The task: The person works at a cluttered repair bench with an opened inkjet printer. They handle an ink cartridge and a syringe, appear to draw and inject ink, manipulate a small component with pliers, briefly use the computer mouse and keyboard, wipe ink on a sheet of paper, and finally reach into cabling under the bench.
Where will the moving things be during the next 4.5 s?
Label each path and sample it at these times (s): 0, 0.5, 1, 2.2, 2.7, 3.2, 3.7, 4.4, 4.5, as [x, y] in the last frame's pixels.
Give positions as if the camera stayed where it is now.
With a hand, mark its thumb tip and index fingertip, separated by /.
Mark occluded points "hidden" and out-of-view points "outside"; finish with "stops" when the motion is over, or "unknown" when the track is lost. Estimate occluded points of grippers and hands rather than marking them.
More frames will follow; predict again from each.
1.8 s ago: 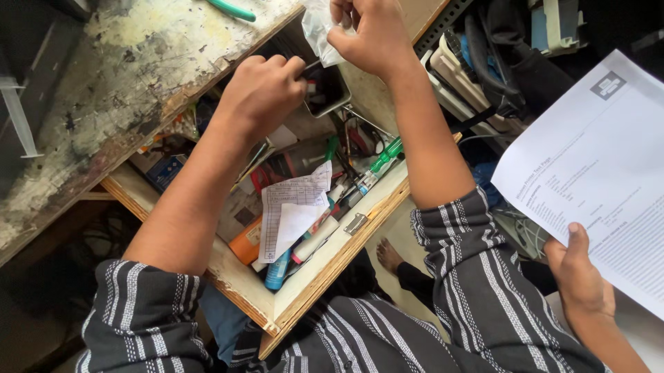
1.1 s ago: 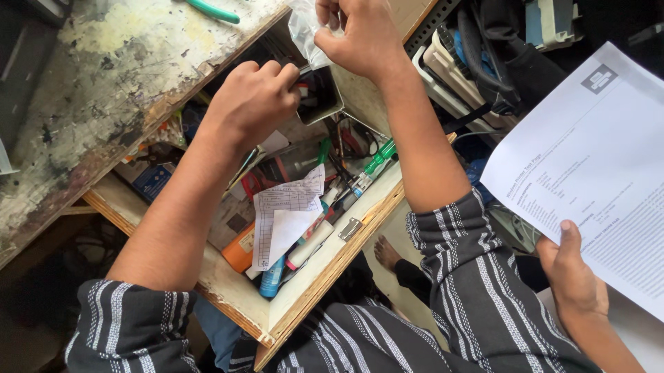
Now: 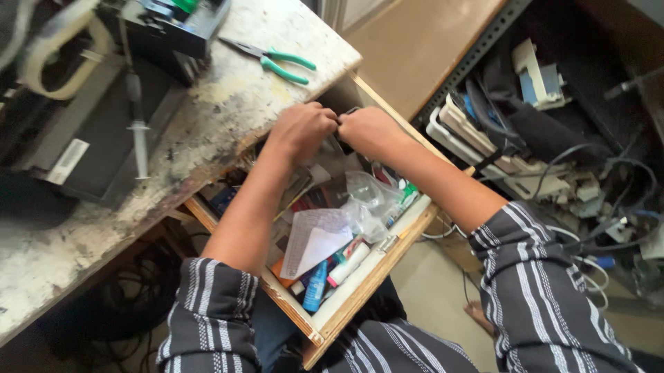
square metal tin: [344, 130] [363, 134] [366, 139] [361, 135] [343, 96] [306, 79] [311, 85] [318, 85] [319, 84]
left hand: [320, 130]/[333, 131] [340, 139]/[356, 139] [341, 151]/[365, 145] [341, 154]/[353, 126] [323, 112]/[339, 64] [298, 102]/[298, 53] [305, 114]/[307, 53] [305, 117]/[312, 57] [308, 116]/[312, 57]
right hand: [352, 138]/[355, 138] [364, 147]/[371, 152] [375, 156]/[378, 159] [373, 134]/[372, 120] [372, 103]/[364, 96] [292, 143]/[304, 99] [307, 136]/[313, 101] [305, 130]/[308, 94] [305, 131]/[307, 93]

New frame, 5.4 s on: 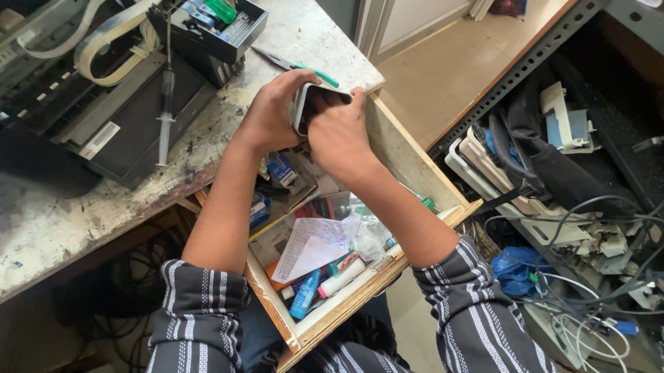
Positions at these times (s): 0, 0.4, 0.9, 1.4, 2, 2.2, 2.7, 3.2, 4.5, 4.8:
square metal tin: [319, 107] [319, 106] [319, 105] [307, 87] [302, 86] [302, 86] [302, 86] [335, 126] [307, 124] [307, 124]
small needle with blue hub: hidden hidden hidden [298, 84] [311, 64] [306, 63] [291, 53] [285, 53] [308, 68] [282, 80]
left hand: [310, 132]/[316, 82] [313, 127]/[314, 78] [313, 127]/[312, 76] [316, 122]/[300, 72] [308, 86]/[304, 64] [305, 80]/[303, 76] [299, 71]/[290, 67] [293, 67]/[283, 68] [296, 82]/[290, 76] [238, 108]/[235, 106]
right hand: [315, 143]/[315, 118] [318, 138]/[319, 127] [319, 137]/[317, 123] [313, 150]/[304, 97] [330, 132]/[313, 73] [323, 131]/[310, 74] [315, 118]/[314, 64] [371, 139]/[368, 123] [309, 103]/[305, 82] [255, 121]/[252, 123]

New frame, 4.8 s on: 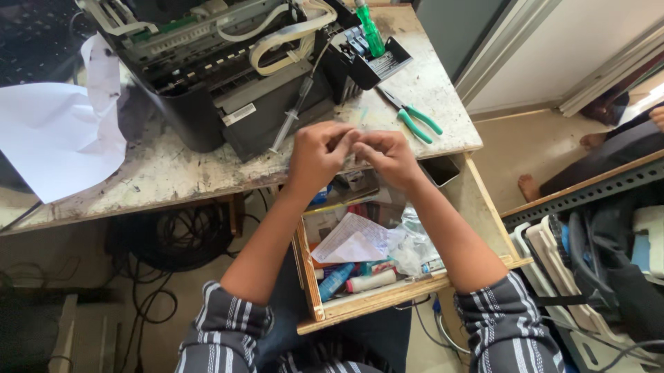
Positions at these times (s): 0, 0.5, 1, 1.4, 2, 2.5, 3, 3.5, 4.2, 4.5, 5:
small needle with blue hub: [400, 123] [358, 127] [354, 136] [354, 143] [342, 130] [343, 124] [345, 132] [348, 140] hidden hidden hidden
ink syringe with tube: [292, 114] [292, 114] [292, 114] [292, 114] [292, 114] [292, 114] [292, 114] [292, 114] [306, 92] [303, 99] [373, 132]
left hand: [355, 134]/[352, 132] [353, 140]/[348, 136] [354, 141]/[350, 130] [353, 142]/[349, 138] [336, 128]/[332, 134] [345, 137]/[339, 136] [348, 142]/[343, 136] [347, 142]/[341, 138] [311, 109]/[289, 90] [307, 113]/[294, 106] [368, 145]/[366, 138]
right hand: [358, 148]/[352, 148] [356, 133]/[351, 134] [362, 143]/[360, 134] [360, 147]/[360, 140] [369, 140]/[378, 128] [348, 136]/[341, 129] [354, 132]/[353, 129] [354, 144]/[353, 136] [388, 130]/[375, 124] [355, 149]/[350, 142] [407, 109]/[395, 102]

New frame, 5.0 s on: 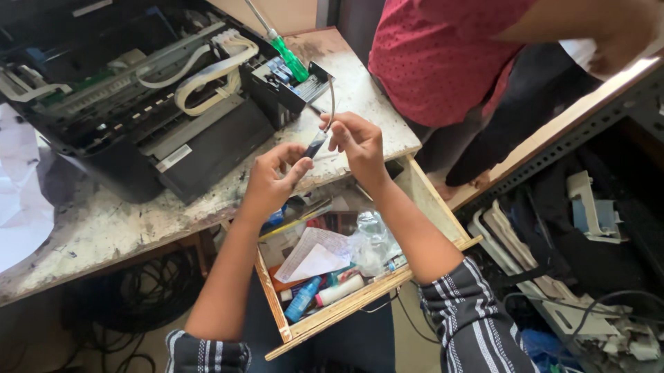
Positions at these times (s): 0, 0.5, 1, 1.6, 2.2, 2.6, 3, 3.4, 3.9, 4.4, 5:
ink syringe with tube: [310, 151] [311, 160] [315, 167] [314, 175] [314, 175] [314, 175] [312, 173] [309, 173] [302, 162] [261, 176] [63, 235]
left hand: [309, 165]/[306, 158] [307, 169]/[310, 162] [313, 174]/[316, 166] [316, 174]/[320, 175] [318, 174]/[318, 176] [317, 175]/[317, 182] [317, 171]/[313, 172] [314, 168]/[314, 171] [304, 159]/[310, 166] [266, 184]/[263, 173] [73, 239]/[51, 237]
right hand: [336, 125]/[325, 120] [346, 119]/[335, 130] [337, 128]/[330, 133] [328, 129]/[325, 138] [328, 127]/[324, 136] [333, 128]/[327, 135] [339, 145]/[335, 142] [339, 134]/[340, 129] [329, 170]/[331, 168] [326, 182]/[329, 177] [304, 185]/[311, 179]

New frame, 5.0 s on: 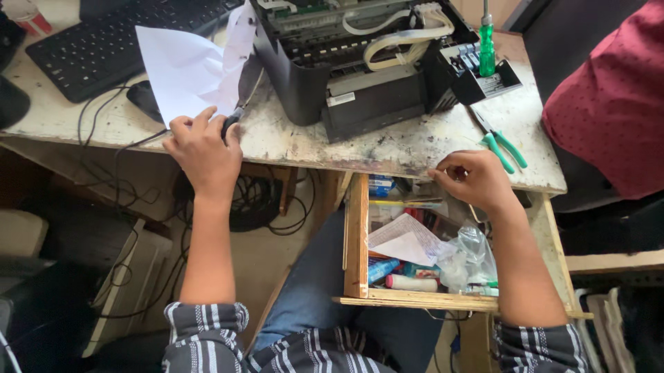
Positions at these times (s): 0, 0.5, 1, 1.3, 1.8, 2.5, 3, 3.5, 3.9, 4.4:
ink syringe with tube: [229, 124] [235, 131] [227, 139] [322, 183] [498, 136] [475, 140] [481, 142] [489, 162] [494, 162] [495, 162]
crumpled white paper sheet: [195, 70] [195, 73] [202, 82] [241, 120] [415, 115] [392, 116] [392, 109] [406, 108] stops
left hand: [235, 131]/[224, 122] [241, 134]/[233, 128] [237, 133]/[230, 129] [327, 185]/[322, 169] [491, 140]/[505, 140] [475, 145]/[474, 139] [485, 144]/[485, 144] [494, 165]/[490, 163] stops
right hand: [431, 175]/[439, 173] [431, 175]/[437, 172] [431, 172]/[437, 169] [430, 169]/[437, 142] [496, 160]/[506, 119] [493, 143]/[507, 148] [173, 157]/[164, 133] [144, 111]/[126, 85] [142, 114]/[125, 94] [142, 114]/[127, 94]

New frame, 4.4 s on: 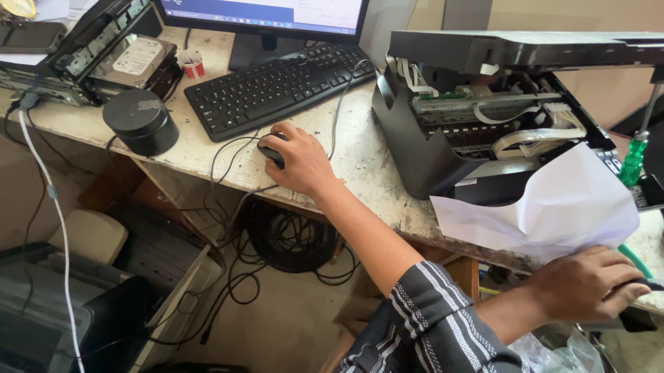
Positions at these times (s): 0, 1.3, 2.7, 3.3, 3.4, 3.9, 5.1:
ink syringe with tube: [643, 285] [638, 283] [626, 288] hidden hidden hidden hidden
right hand: [270, 163]/[264, 145] [272, 160]/[266, 140] [271, 164]/[266, 138] [269, 162]/[267, 137] [269, 162]/[266, 137] [271, 162]/[266, 138] [273, 158]/[272, 133]

